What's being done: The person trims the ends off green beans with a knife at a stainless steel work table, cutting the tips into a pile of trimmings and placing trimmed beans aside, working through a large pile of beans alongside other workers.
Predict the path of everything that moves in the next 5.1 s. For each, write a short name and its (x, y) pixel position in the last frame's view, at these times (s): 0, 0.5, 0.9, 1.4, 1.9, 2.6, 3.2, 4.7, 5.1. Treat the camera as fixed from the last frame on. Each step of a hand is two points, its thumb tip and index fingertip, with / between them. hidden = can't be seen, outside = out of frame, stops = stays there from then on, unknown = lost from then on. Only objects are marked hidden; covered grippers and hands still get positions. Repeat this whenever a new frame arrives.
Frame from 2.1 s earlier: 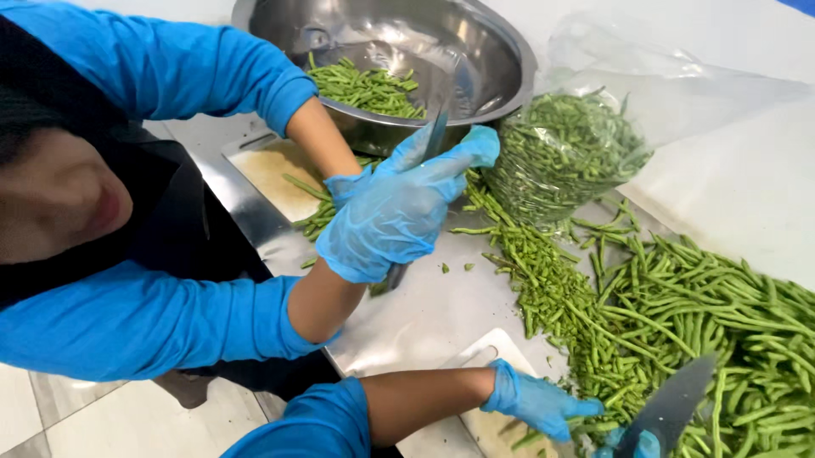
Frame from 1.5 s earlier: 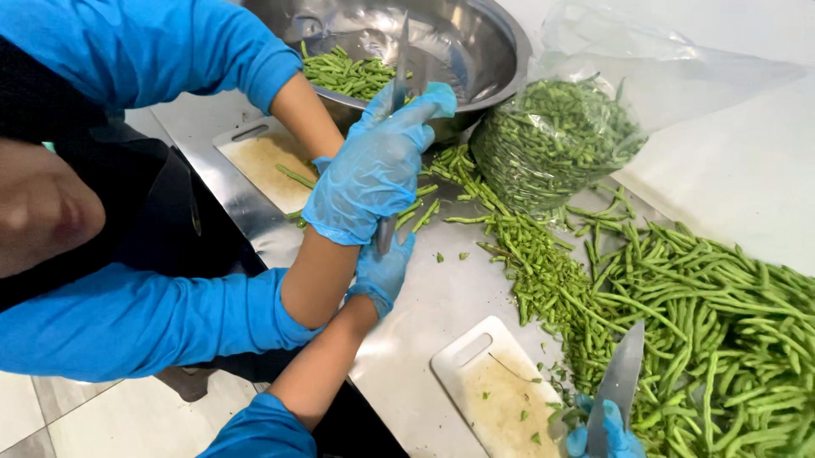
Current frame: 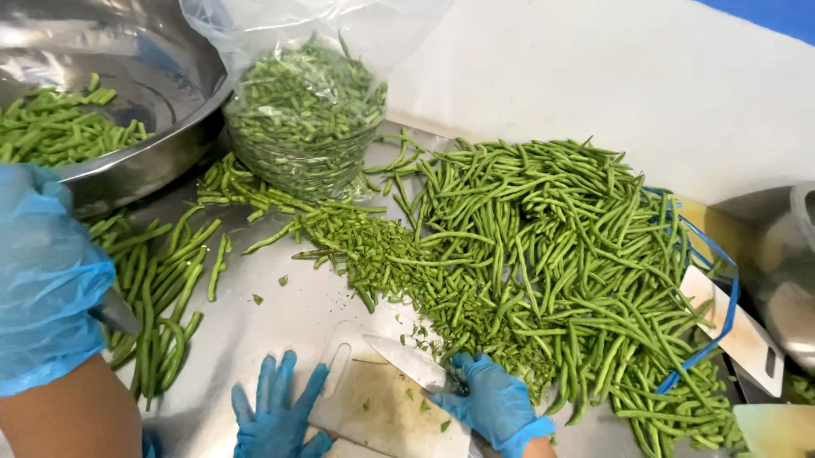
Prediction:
large kitchen knife: (423, 370) (427, 376) (427, 376) (427, 376) (427, 376) (460, 406) (486, 428) (536, 288) (476, 264)
large bunch of green beans: hidden (472, 202) (469, 189) (485, 187) (497, 202) (402, 332) (380, 341) (390, 384) (390, 384)
left hand: (330, 437)/(320, 364) (436, 192)/(405, 168) (448, 184)/(400, 160) (484, 191)/(432, 188) (498, 191)/(486, 159) (403, 318)/(368, 273) (372, 318)/(350, 310) (410, 281)/(402, 276) (413, 317)/(419, 302)
right hand: (431, 395)/(456, 360) (510, 205)/(514, 212) (480, 205)/(509, 215) (474, 194)/(493, 194) (506, 198)/(505, 187) (420, 310)/(453, 279) outside/(500, 418) (520, 326)/(515, 324) (471, 292)/(460, 291)

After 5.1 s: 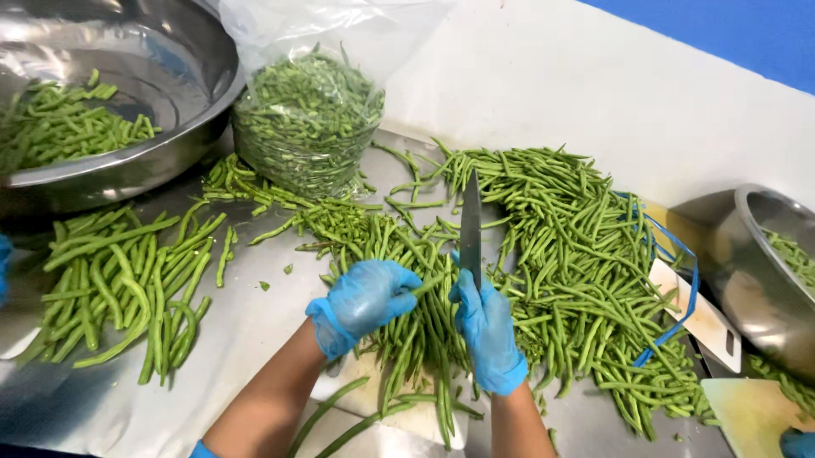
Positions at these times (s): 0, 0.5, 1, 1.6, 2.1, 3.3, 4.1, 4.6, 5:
large kitchen knife: (471, 248) (460, 242) (504, 250) (453, 265) (538, 236) (497, 248) (462, 251) (469, 248) (519, 233)
handful of green beans: (427, 285) (429, 284) (417, 245) (411, 260) hidden (450, 275) (392, 233) (399, 237) (409, 239)
left hand: (412, 302)/(416, 290) (418, 294)/(415, 287) (416, 248)/(420, 238) (408, 242)/(422, 235) (417, 285)/(405, 279) (441, 294)/(447, 270) (419, 240)/(414, 237) (421, 243)/(418, 245) (408, 256)/(402, 239)
right hand: (466, 276)/(454, 279) (465, 276)/(450, 284) (499, 263)/(480, 253) (457, 280)/(438, 299) (523, 262)/(513, 262) (490, 262)/(470, 267) (459, 274)/(443, 283) (458, 270)/(445, 283) (504, 261)/(487, 271)

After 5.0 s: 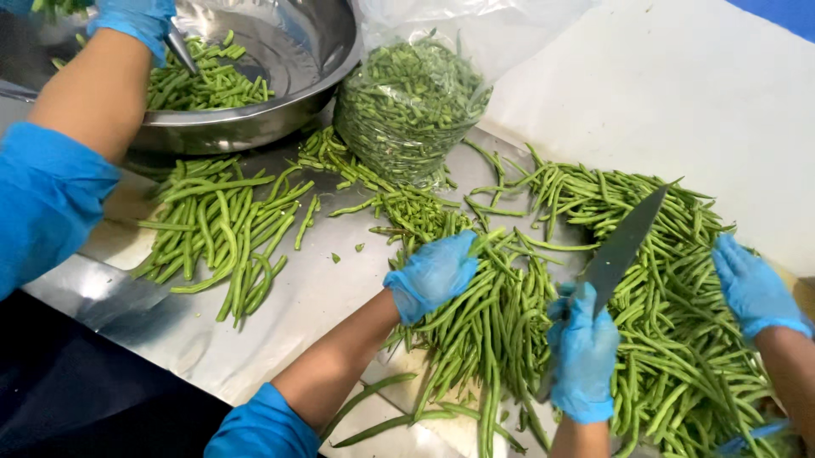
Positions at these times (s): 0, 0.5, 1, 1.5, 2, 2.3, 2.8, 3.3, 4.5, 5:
large kitchen knife: (611, 267) (599, 269) (574, 272) (555, 271) (531, 277) (526, 282) (591, 276) (558, 269) (558, 276) (544, 283)
handful of green beans: (481, 244) (492, 280) (515, 294) (472, 257) (489, 274) (496, 276) (458, 281) (491, 284) (467, 239) (478, 247)
left hand: (476, 261)/(474, 242) (478, 292)/(471, 281) (506, 310)/(510, 285) (489, 251)/(494, 247) (489, 256)/(503, 263) (509, 288)/(508, 296) (438, 305)/(440, 290) (486, 301)/(483, 292) (482, 251)/(487, 236) (491, 261)/(498, 260)
right hand: (584, 293)/(561, 299) (581, 298)/(568, 284) (560, 290)/(538, 310) (542, 294)/(523, 291) (517, 302)/(499, 316) (522, 310)/(506, 317) (574, 303)/(562, 292) (547, 300)/(535, 285) (542, 293)/(522, 283) (536, 288)/(514, 296)

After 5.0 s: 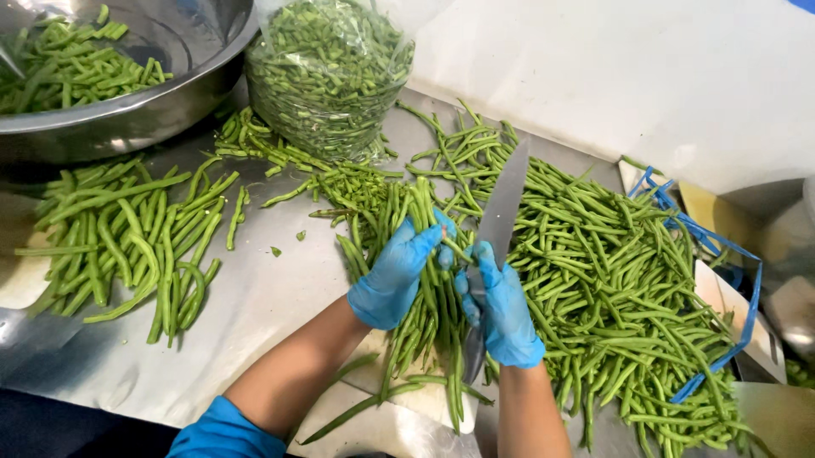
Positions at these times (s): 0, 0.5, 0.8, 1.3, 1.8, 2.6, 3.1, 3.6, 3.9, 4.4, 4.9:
large kitchen knife: (493, 242) (470, 239) (493, 229) (577, 225) (521, 226) (610, 223) (534, 227) (493, 231) (595, 227) (556, 224) (537, 227)
handful of green beans: (424, 216) (441, 230) (437, 224) (452, 251) (470, 268) (396, 217) (414, 235) (425, 232) (430, 242) (428, 229) (433, 250)
left hand: (439, 228)/(446, 226) (453, 249)/(462, 244) (427, 239)/(429, 220) (459, 264)/(472, 246) (466, 282)/(471, 252) (396, 198)/(413, 193) (412, 219)/(431, 223) (438, 236)/(442, 244) (422, 258)/(412, 246) (439, 239)/(448, 241) (445, 273)/(453, 242)
right hand: (486, 248)/(466, 259) (465, 260)/(450, 278) (482, 252)/(468, 269) (552, 245)/(527, 239) (506, 257)/(491, 253) (586, 242)/(575, 237) (518, 242)/(491, 247) (483, 263)/(468, 279) (571, 250)/(546, 258) (509, 261)/(513, 253) (496, 256)/(495, 256)

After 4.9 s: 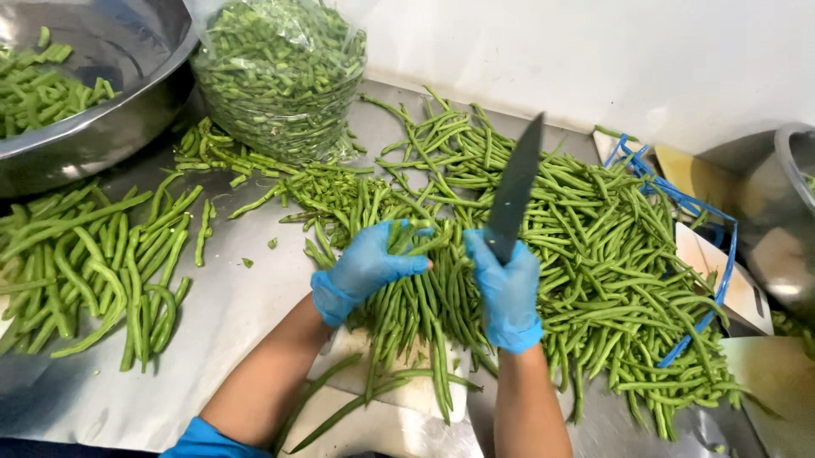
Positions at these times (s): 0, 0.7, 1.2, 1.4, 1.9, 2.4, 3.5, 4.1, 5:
large kitchen knife: (509, 207) (581, 203) (538, 204) (509, 198) (472, 205) (490, 212) (518, 200) (487, 205) (476, 214)
handful of green beans: (410, 242) (399, 276) (408, 263) (408, 242) (424, 256) (360, 218) (402, 260) (414, 242) (376, 221)
left hand: (423, 264)/(429, 232) (381, 272)/(384, 268) (394, 271)/(393, 262) (401, 261)/(398, 256) (413, 266)/(414, 253) (382, 222)/(386, 211) (392, 272)/(389, 265) (411, 259)/(403, 244) (390, 221)/(392, 206)
right hand: (473, 241)/(472, 242) (531, 231)/(535, 228) (505, 232)/(505, 231) (499, 233)/(483, 228) (469, 234)/(454, 240) (484, 230)/(461, 224) (509, 230)/(488, 224) (477, 238)/(464, 248) (471, 239)/(450, 231)

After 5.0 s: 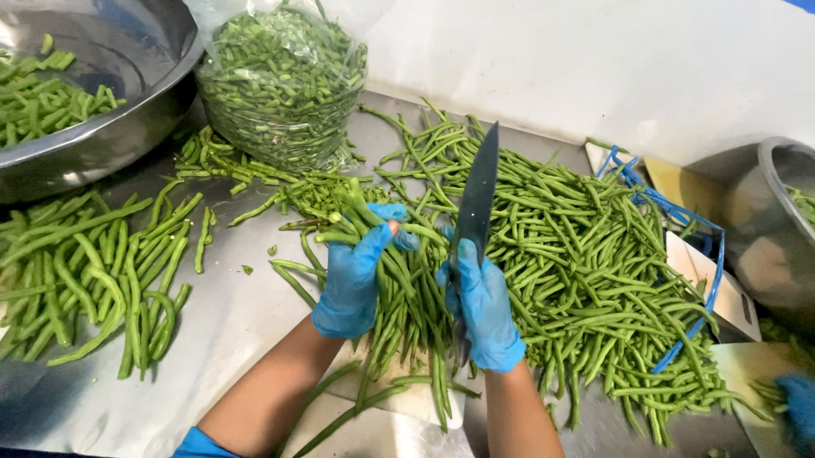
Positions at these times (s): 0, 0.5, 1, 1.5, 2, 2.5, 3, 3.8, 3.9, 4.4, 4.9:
large kitchen knife: (474, 223) (467, 223) (502, 222) (544, 213) (476, 219) (493, 222) (502, 214) (525, 207) (523, 208) (490, 206) (515, 216)
handful of green beans: (376, 229) (384, 232) (426, 264) (425, 259) (424, 255) (431, 258) (377, 234) (389, 243) (389, 242) (415, 268) (411, 265)
left hand: (389, 229)/(392, 215) (406, 234)/(408, 230) (433, 286)/(439, 280) (422, 282)/(420, 265) (429, 274)/(432, 258) (444, 274)/(432, 247) (396, 231)/(394, 220) (373, 247)/(372, 235) (370, 237)/(371, 236) (407, 280)/(394, 268) (395, 271)/(399, 252)
right hand: (468, 247)/(448, 240) (458, 247)/(441, 253) (493, 250)/(470, 264) (531, 242)/(513, 229) (474, 255)/(461, 281) (490, 249)/(462, 264) (493, 247)/(477, 232) (514, 243)/(494, 234) (510, 243)/(491, 235) (488, 244)/(472, 234) (509, 237)/(484, 252)

